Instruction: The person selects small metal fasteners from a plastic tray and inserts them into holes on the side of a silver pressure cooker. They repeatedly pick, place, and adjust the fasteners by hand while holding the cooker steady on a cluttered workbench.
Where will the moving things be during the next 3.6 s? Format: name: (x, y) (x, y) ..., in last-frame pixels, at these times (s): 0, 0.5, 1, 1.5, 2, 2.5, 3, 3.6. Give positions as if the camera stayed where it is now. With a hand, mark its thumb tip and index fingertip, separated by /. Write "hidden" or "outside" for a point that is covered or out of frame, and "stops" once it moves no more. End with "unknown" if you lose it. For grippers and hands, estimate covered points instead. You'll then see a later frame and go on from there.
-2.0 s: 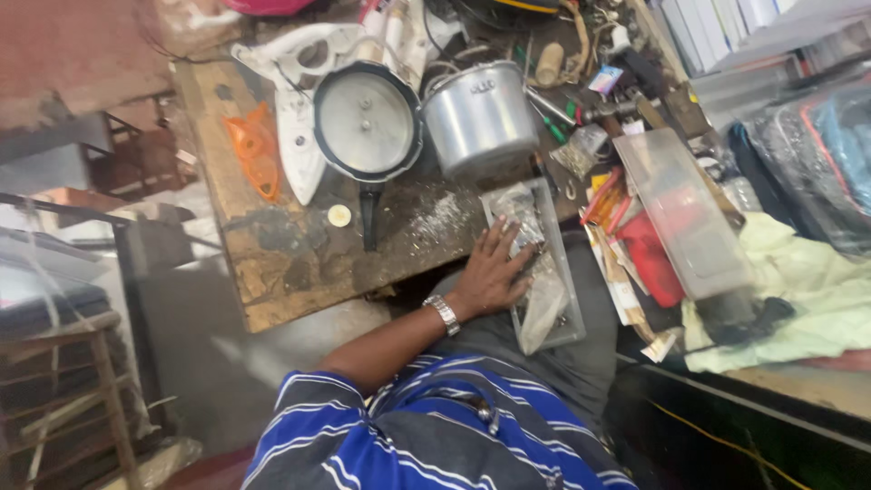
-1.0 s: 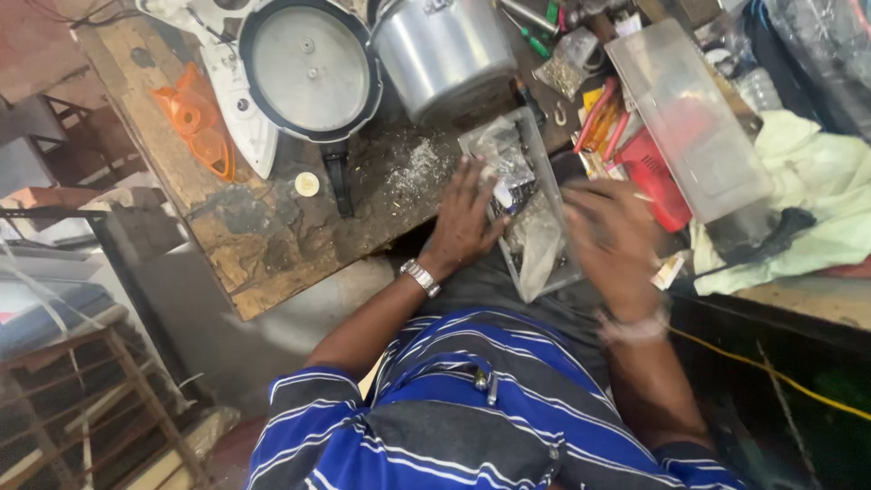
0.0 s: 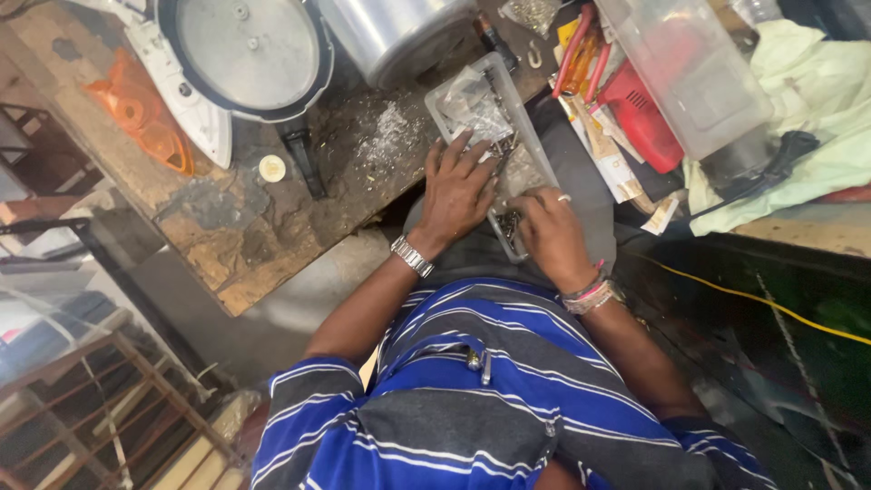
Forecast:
long translucent plastic bag: (521, 180) (523, 217) (530, 239) (530, 239) (523, 235) (516, 144) (521, 152) (522, 153)
left hand: (492, 181)/(495, 158) (492, 179)/(496, 147) (481, 142)/(493, 109) (484, 147)/(494, 111) (485, 146)/(494, 114) (494, 146)/(494, 101) (500, 161)/(498, 109) (502, 158)/(498, 117)
right hand: (524, 218)/(512, 200) (530, 246)/(519, 230) (539, 185)/(539, 171) (545, 203)/(541, 194) (548, 263)/(520, 233) (524, 172)/(509, 146) (572, 196)/(573, 191) (545, 214)/(540, 208)

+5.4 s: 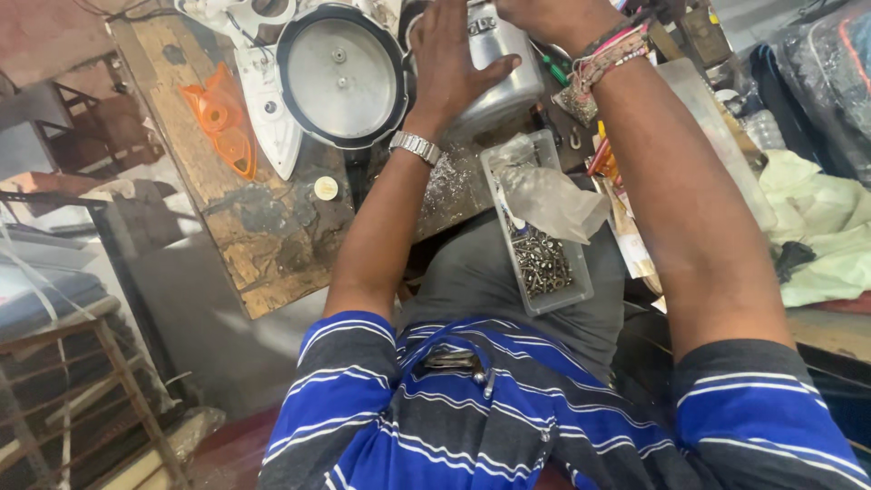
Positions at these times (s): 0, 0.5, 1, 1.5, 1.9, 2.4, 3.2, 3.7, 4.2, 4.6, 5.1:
silver pressure cooker pot: (493, 71) (495, 69) (495, 72) (495, 73) (498, 76) (497, 80) (496, 70) (487, 82) stops

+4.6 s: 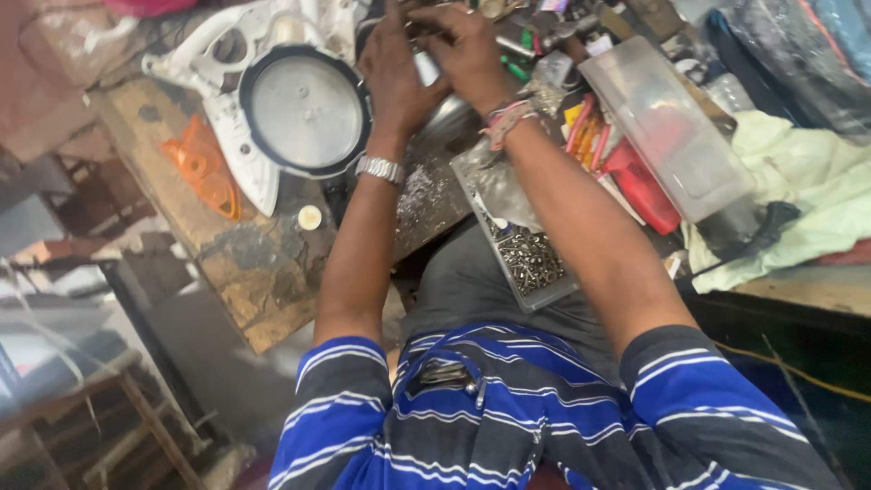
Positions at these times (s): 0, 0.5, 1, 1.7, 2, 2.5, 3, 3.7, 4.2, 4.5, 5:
left hand: (453, 69)/outside (451, 73)/(396, 6) (447, 52)/(400, 3) (418, 44)/(414, 39) (418, 45)/(408, 33) (414, 45)/(408, 35) (420, 46)/(413, 38) stops
right hand: (424, 40)/(414, 17) (423, 40)/(420, 22) (449, 16)/(451, 6) (427, 37)/(428, 30) (425, 39)/(426, 33) (425, 42)/(425, 36) (433, 34)/(433, 32) stops

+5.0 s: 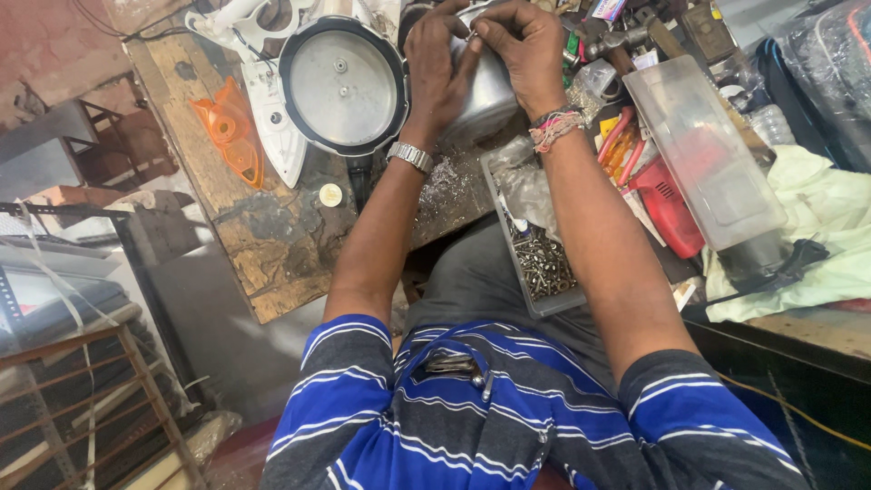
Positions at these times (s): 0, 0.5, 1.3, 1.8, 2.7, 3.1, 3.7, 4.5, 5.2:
left hand: (475, 40)/(463, 34) (468, 38)/(464, 30) (411, 56)/(431, 56) (434, 132)/(443, 157) (449, 167)/(455, 188) (449, 172)/(457, 194) (459, 171)/(468, 191) (466, 58)/outside (466, 45)/outside
right hand: (479, 27)/(481, 23) (476, 29)/(478, 24) (490, 66)/(491, 49) (721, 63)/(736, 51) unknown

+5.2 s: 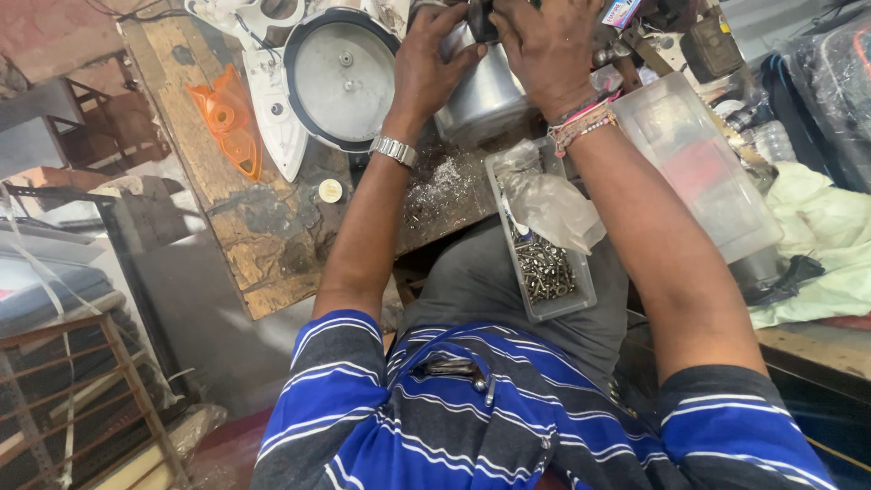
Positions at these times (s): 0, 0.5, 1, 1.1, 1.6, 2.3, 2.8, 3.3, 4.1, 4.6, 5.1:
silver pressure cooker pot: (487, 78) (486, 77) (486, 79) (487, 80) (488, 79) (487, 81) (487, 81) (507, 94) stops
black cooker handle: (483, 19) (489, 18) (486, 18) (488, 19) (489, 16) (487, 19) (486, 22) (547, 84) (465, 212) (428, 188) (445, 187)
left hand: (483, 51)/(466, 3) (481, 53)/(466, 4) (483, 61)/(464, 11) (485, 68)/(462, 13) (485, 70)/(462, 11) (486, 70)/(464, 10) (485, 71)/(464, 7) (495, 159)/(463, 95) (460, 223)/(454, 194) (422, 153)/(400, 138) (403, 138)/(442, 130)
right hand: (504, 24)/(504, 8) (523, 28)/(509, 7) (507, 45)/(498, 24) (503, 43)/(500, 24) (512, 34)/(511, 16) (515, 37)/(501, 22) (504, 49)/(496, 20) (521, 131)/(514, 117) (465, 203)/(448, 200) (456, 218)/(450, 213) (476, 200)/(477, 186)

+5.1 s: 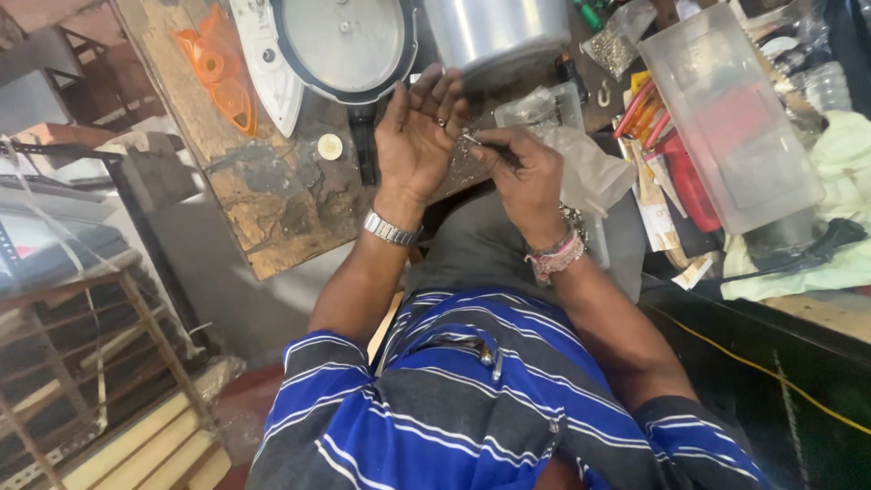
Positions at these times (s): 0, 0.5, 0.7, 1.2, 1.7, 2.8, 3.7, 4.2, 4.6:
small metal screw: (470, 139) (496, 113) (492, 112) (493, 111) (491, 115) hidden (490, 124) (493, 133) hidden
left hand: (393, 83)/(436, 71) (419, 68)/(487, 42) (420, 71)/(485, 45) (424, 81)/(483, 41) (456, 121)/(484, 49) (505, 117)/(514, 101) (480, 114)/(484, 125) (484, 128)/(490, 117) (490, 137)/(501, 119)
right hand: (475, 151)/(476, 135) (505, 119)/(508, 108) (504, 123)/(507, 109) (501, 122)/(506, 109) (502, 117)/(506, 114) (526, 104)/(507, 124) (494, 136)/(499, 122) (498, 137)/(493, 130) (511, 136)/(492, 148)

